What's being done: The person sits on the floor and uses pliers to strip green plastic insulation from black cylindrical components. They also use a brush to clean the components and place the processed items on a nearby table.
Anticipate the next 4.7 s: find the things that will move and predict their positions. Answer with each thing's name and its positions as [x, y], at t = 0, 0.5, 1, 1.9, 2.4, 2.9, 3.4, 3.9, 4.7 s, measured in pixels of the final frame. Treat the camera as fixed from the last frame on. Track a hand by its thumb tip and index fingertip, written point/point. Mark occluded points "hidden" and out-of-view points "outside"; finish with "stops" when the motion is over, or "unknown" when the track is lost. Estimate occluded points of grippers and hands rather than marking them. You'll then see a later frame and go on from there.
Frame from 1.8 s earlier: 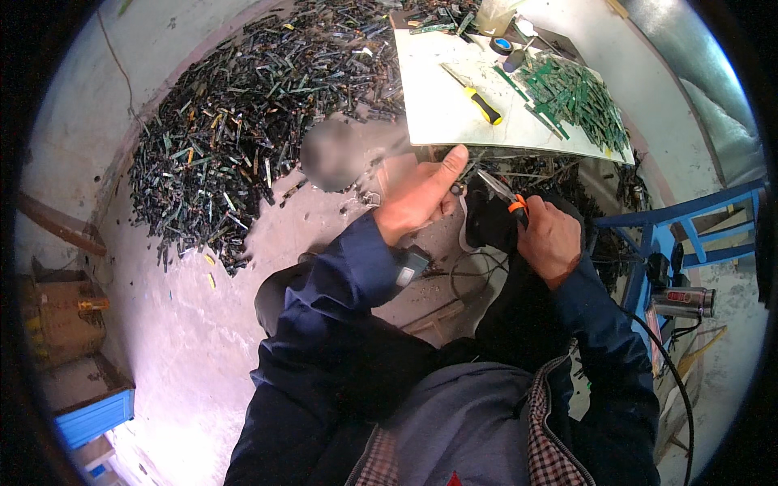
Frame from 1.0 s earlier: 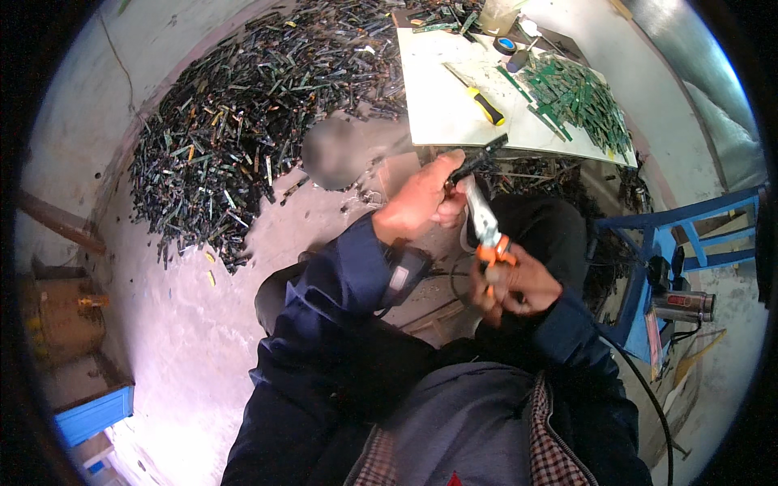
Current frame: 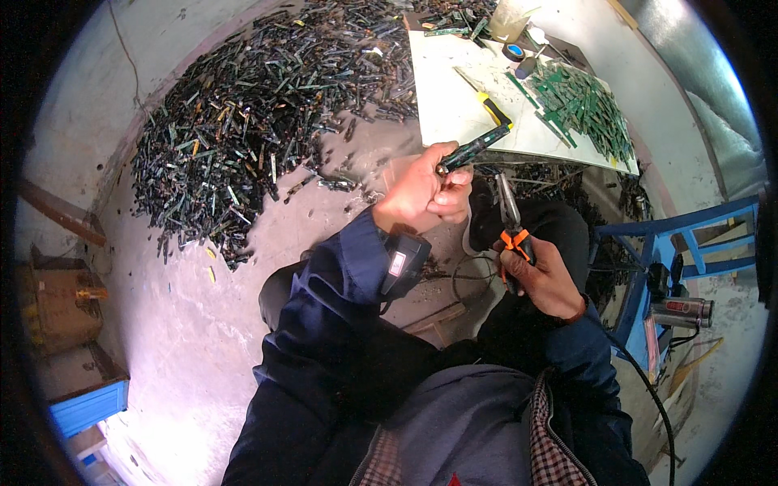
orange and black needle-nose pliers: [514, 234] [576, 137] [570, 179] [489, 217] [477, 192] [489, 124] [478, 144] [476, 149] [468, 159]
black strip-shaped circuit component: [474, 147] [494, 168] [485, 182] [450, 194] [443, 165] [433, 144] [431, 132] [437, 131] [446, 140]
left hand: [453, 145]/[454, 180] [469, 162]/[461, 201] [454, 136]/[459, 192] [431, 119]/[459, 178] [424, 112]/[458, 170] [409, 101]/[446, 148] [407, 95]/[443, 137] [417, 94]/[447, 138] [419, 104]/[448, 144]
right hand: [508, 250]/[501, 253] [558, 142]/[542, 147] [535, 188]/[536, 184] [455, 236]/[457, 230] [451, 204]/[446, 205] [478, 142]/[466, 136] [485, 175]/[479, 145] [487, 178]/[491, 139] [475, 190]/[480, 159]

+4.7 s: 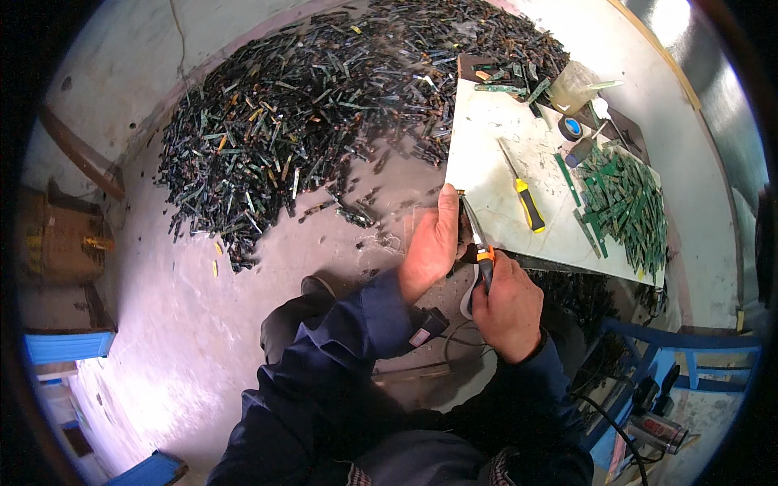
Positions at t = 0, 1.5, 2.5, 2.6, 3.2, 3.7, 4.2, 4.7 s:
orange and black needle-nose pliers: [484, 253] [466, 267] [460, 279] stops
black strip-shaped circuit component: [463, 231] [425, 240] [425, 247] [430, 246] stops
left hand: [443, 184]/[465, 232] [425, 193]/[433, 248] [433, 238]/[450, 227] [443, 243]/[451, 224] [440, 239]/[456, 210] [429, 195]/[461, 247] [429, 184]/[463, 246] [428, 194]/[458, 247]
right hand: [481, 289]/[496, 257] [468, 302]/[452, 288] [472, 316]/[442, 310] [473, 315]/[443, 310] [465, 305]/[434, 313] [476, 293]/[434, 316] [481, 281]/[432, 288] [485, 281]/[442, 299]

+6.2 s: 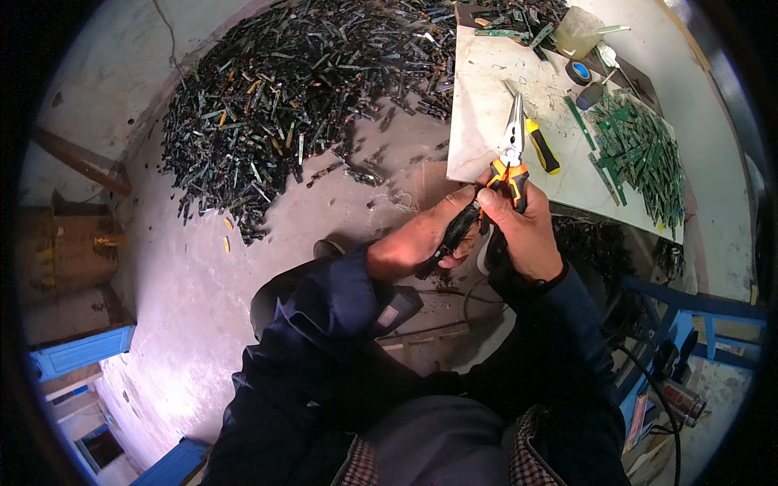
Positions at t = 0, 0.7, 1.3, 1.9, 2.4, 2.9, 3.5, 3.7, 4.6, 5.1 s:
orange and black needle-nose pliers: [509, 168] [537, 167] [491, 222] [483, 216] [485, 212] [484, 209] [493, 208] [495, 206] [486, 216] [488, 224]
black strip-shaped circuit component: [453, 234] [447, 189] [452, 185] [455, 190] [460, 188] [461, 188] [452, 187] [448, 187] [462, 196] [460, 193]
left hand: [475, 201]/[488, 219] [449, 170]/[461, 199] [446, 163]/[442, 211] [458, 173]/[461, 204] [461, 188]/[474, 191] [459, 171]/[480, 176] [452, 173]/[457, 206] [443, 176]/[455, 202] [457, 175]/[477, 180] [459, 173]/[471, 199]
right hand: [488, 190]/[484, 183] [527, 183]/[506, 182] [494, 241]/[461, 249] [492, 231]/[453, 227] [493, 224]/[459, 233] [494, 223]/[466, 242] [493, 223]/[488, 241] [495, 222]/[511, 231] [495, 228]/[462, 241] [495, 240]/[461, 247]

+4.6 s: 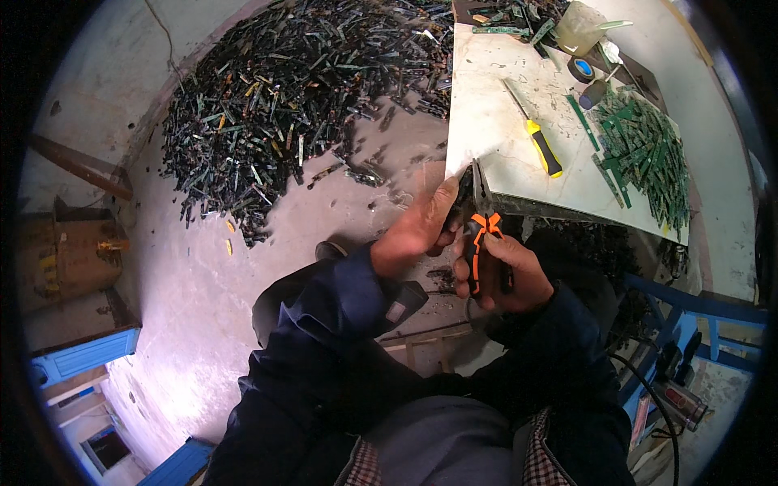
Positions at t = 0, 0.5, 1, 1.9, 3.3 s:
orange and black needle-nose pliers: [485, 222] [487, 230] [488, 225] [497, 223] [500, 228]
left hand: [454, 181]/[476, 184] [456, 178]/[469, 204] [455, 179]/[481, 202] [452, 179]/[466, 212] [463, 186]/[464, 213]
right hand: [494, 234]/[460, 248] [494, 247]/[460, 254] [500, 238]/[460, 243] [492, 242]/[499, 260] [491, 249]/[504, 245]

